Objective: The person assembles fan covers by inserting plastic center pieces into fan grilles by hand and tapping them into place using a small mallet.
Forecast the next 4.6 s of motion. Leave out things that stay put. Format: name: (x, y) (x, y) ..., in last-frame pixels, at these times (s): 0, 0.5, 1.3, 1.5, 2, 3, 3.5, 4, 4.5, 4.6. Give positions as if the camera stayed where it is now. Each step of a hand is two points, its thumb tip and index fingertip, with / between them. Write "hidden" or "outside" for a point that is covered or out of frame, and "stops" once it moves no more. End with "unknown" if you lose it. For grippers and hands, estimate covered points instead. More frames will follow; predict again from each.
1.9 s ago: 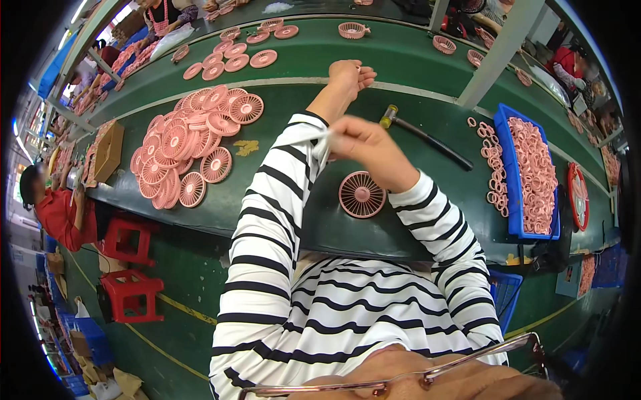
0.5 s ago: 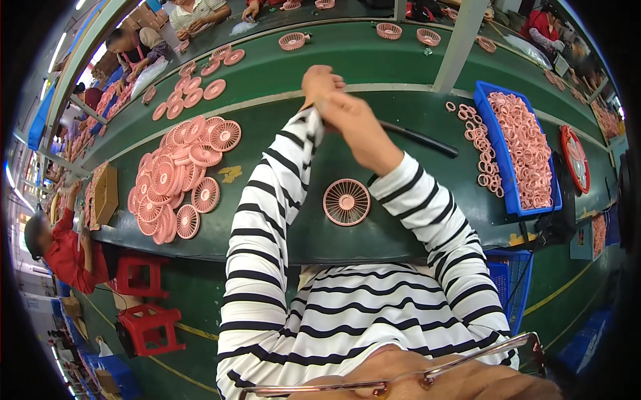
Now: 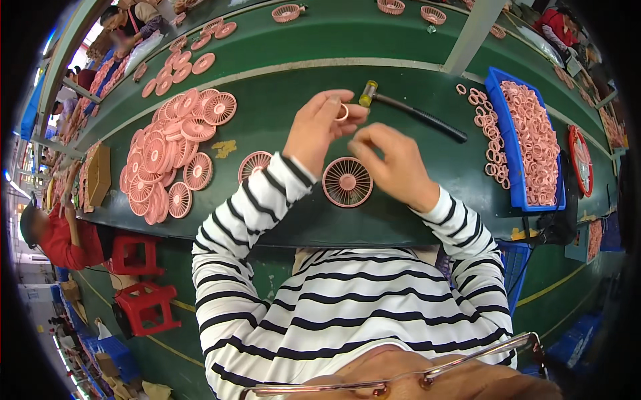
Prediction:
pink fan grille: (257, 170) (257, 170) (256, 167) (314, 174) (354, 180) (296, 167) (302, 163) stops
pink fan grille: (197, 171) (197, 171) (197, 171) (197, 171) (197, 171) (197, 171) (201, 165) (252, 160) (358, 174) (357, 174)
small pink plastic ring: (342, 112) (354, 200) (394, 177) (379, 183) (353, 181) (324, 184) (309, 186) stops
small pink plastic ring: hidden hidden hidden hidden hidden hidden hidden (441, 165) (363, 174) (362, 174)
left hand: (334, 96)/(351, 96) (347, 193)/(361, 180) (262, 174)/(252, 163) (284, 172)/(299, 169) (330, 176)/(343, 162) (305, 180)/(299, 156) (217, 164)/(197, 159) (240, 167)/(241, 166) (349, 179)/(349, 161) (348, 178)/(348, 161)
right hand: (353, 149)/(358, 142) (361, 204)/(363, 193) (391, 188)/(391, 182) (379, 196)/(382, 189) (357, 195)/(361, 189) (487, 168)/(494, 167) (485, 163)/(489, 166) (435, 175)/(440, 171) (367, 186)/(370, 180) (367, 186)/(370, 182)

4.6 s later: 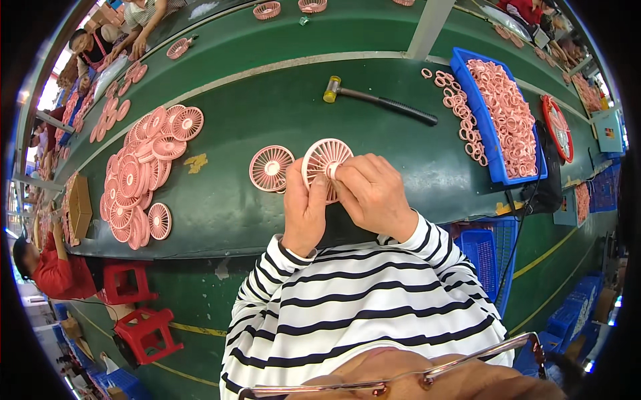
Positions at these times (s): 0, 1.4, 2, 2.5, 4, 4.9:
pink fan grille: (327, 171) (241, 177) stops
pink fan grille: (159, 221) (159, 221) (188, 221) (317, 176) (357, 200) (410, 172)
small pink plastic ring: hidden hidden (403, 149) (336, 188) hidden hidden
left hand: (320, 176)/(317, 159) (208, 189)/(184, 183) (183, 204)/(169, 214) (283, 173)/(290, 171) (347, 198)/(346, 171) (395, 190)/(408, 173)
right hand: (340, 182)/(342, 177) (460, 137)/(463, 142) (399, 160)/(407, 157) (342, 200)/(342, 194) (354, 214)/(346, 185) (462, 148)/(471, 147)

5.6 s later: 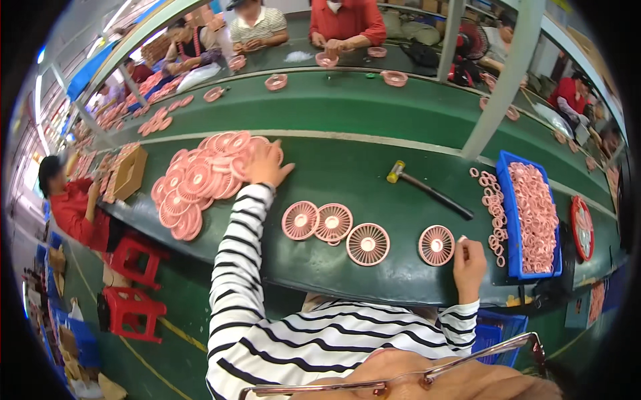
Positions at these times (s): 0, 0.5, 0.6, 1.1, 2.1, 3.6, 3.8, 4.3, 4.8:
pink fan grille: (248, 168) (264, 163) (275, 168) (382, 232) (386, 265) (260, 228) stops
pink fan grille: hidden (241, 182) (241, 182) (241, 182) (241, 182) (247, 183) (253, 185) (262, 183) (366, 228)
small pink plastic ring: (462, 240) (445, 230) (439, 233) (383, 237) hidden hidden hidden hidden hidden
small pink plastic ring: hidden hidden hidden hidden hidden (477, 248) (473, 242) (440, 244) (402, 252)
left hand: (289, 168)/(275, 145) (268, 164)/(262, 158) (277, 169)/(269, 164) (365, 236)/(367, 224) (383, 262)/(386, 241) (261, 189)/(239, 169) (263, 192)/(247, 173) (268, 185)/(263, 174) (343, 226)/(347, 216)
right hand: (459, 243)/(461, 245) (437, 240)/(445, 237) (432, 241)/(439, 238) (382, 249)/(387, 244) (390, 272)/(385, 257) (476, 249)/(478, 252) (469, 249)/(473, 245) (438, 252)/(443, 248) (398, 260)/(406, 256)

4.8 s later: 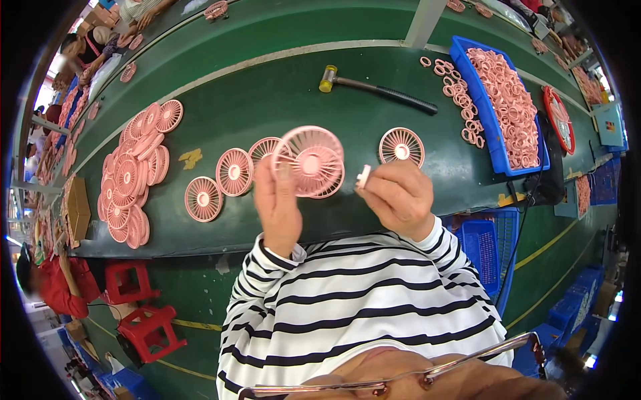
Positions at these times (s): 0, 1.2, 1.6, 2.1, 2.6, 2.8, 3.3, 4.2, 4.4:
pink fan grille: (266, 157) (266, 157) (266, 157) (258, 144) (224, 174) (237, 183) (276, 180) (305, 197) (288, 182)
pink fan grille: (307, 161) (372, 197) (435, 144) stops
small pink plastic ring: (278, 181) (278, 181) (278, 181) (278, 181) (287, 154) (287, 153) (283, 185) hidden hidden
left hand: (279, 167)/(282, 151) (375, 215)/(371, 183) (315, 193)/(309, 149) (259, 166)/(254, 147) (222, 183)/(219, 181) (229, 189)/(229, 187) (254, 187)/(262, 171) (299, 191)/(296, 168) (287, 185)/(273, 165)
right hand: (361, 187)/(369, 182) (385, 205)/(387, 169) (434, 156)/(441, 146) (308, 190)/(302, 178) (288, 150)/(292, 145) (290, 157)/(293, 151) (296, 193)/(291, 185) (315, 207)/(302, 185) (336, 176)/(329, 145)

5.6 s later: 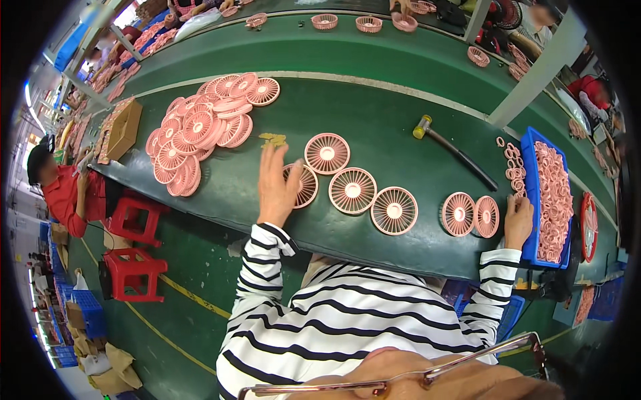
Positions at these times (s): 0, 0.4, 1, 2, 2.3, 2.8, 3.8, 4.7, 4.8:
pink fan grille: (234, 130) (225, 129) (383, 185) (409, 211) (406, 207) (406, 218) (327, 174) (289, 167) (289, 167)
small pink plastic ring: hidden (504, 193) (419, 204) hidden hidden hidden hidden hidden hidden
left hand: (300, 165)/(283, 146) (234, 134)/(232, 117) (354, 179)/(363, 173) (401, 214)/(400, 188) (395, 204)/(396, 188) (398, 207)/(403, 196) (323, 183)/(321, 168) (211, 174)/(196, 162) (212, 174)/(198, 162)
right hand: (514, 196)/(517, 202) (500, 195)/(503, 195) (413, 218)/(422, 211) (410, 220)/(410, 193) (406, 221)/(411, 200) (405, 227)/(411, 217) (468, 204)/(480, 186) (505, 215)/(509, 223) (504, 214)/(508, 223)

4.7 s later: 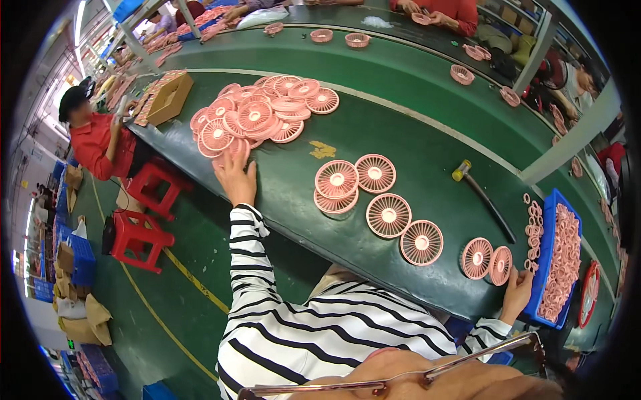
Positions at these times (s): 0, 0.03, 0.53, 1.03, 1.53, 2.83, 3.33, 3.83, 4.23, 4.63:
pink fan grille: (303, 88) (303, 88) (303, 88) (309, 84) (292, 86) (460, 249) (459, 260) (451, 252) (342, 172) (302, 170)
left hand: (250, 164)/(239, 148) (252, 164)/(241, 149) (249, 155)/(245, 152) (327, 103)/(317, 86) (302, 92)/(301, 83) (441, 239)/(445, 229) (440, 260)/(443, 234) (435, 254)/(435, 234) (336, 181)/(325, 165) (331, 186)/(320, 169)
right hand: (516, 269)/(518, 278) (516, 268)/(517, 278) (513, 277)/(515, 281) (514, 279)/(514, 286) (505, 266)/(509, 263) (449, 256)/(459, 243) (454, 266)/(471, 235) (442, 250)/(451, 236) (482, 248)/(488, 235) (496, 229)/(506, 216)

